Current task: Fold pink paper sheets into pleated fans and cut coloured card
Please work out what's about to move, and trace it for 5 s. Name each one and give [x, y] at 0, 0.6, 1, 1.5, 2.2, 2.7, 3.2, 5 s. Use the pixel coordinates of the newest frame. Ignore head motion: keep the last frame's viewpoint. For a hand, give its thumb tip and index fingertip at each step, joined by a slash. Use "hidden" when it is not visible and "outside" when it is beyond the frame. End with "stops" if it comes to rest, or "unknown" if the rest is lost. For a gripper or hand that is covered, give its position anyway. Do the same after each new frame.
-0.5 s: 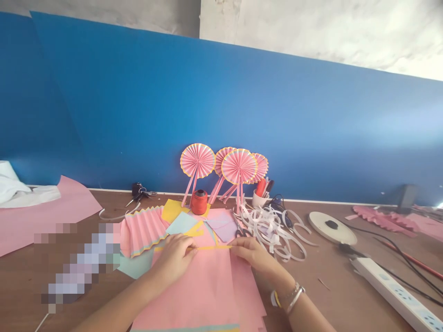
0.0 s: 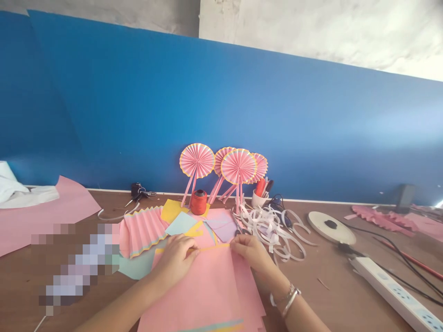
pink paper sheet with striped edge: [194, 290] [207, 295] [208, 292] [206, 294] [196, 292] [196, 293] [197, 293] [205, 290]
thin yellow paper strip: [202, 248] [202, 259] [200, 255] stops
thin light blue paper strip: [210, 233] [210, 233] [209, 231] [203, 231] [176, 254] [178, 255] [179, 255] [186, 255]
left hand: [196, 250]/[196, 258] [200, 257]/[202, 265] [200, 262]/[201, 270] [199, 247]/[201, 242] [167, 248]/[167, 255] [165, 252]/[166, 258] [165, 252]/[165, 258] [193, 304]/[202, 298]
right hand: [232, 245]/[235, 251] [230, 231]/[225, 233] [213, 222]/[210, 224] [210, 224]/[209, 227] [195, 251]/[190, 249] [197, 253]/[191, 249] [200, 257]/[192, 249] [207, 223]/[207, 222]

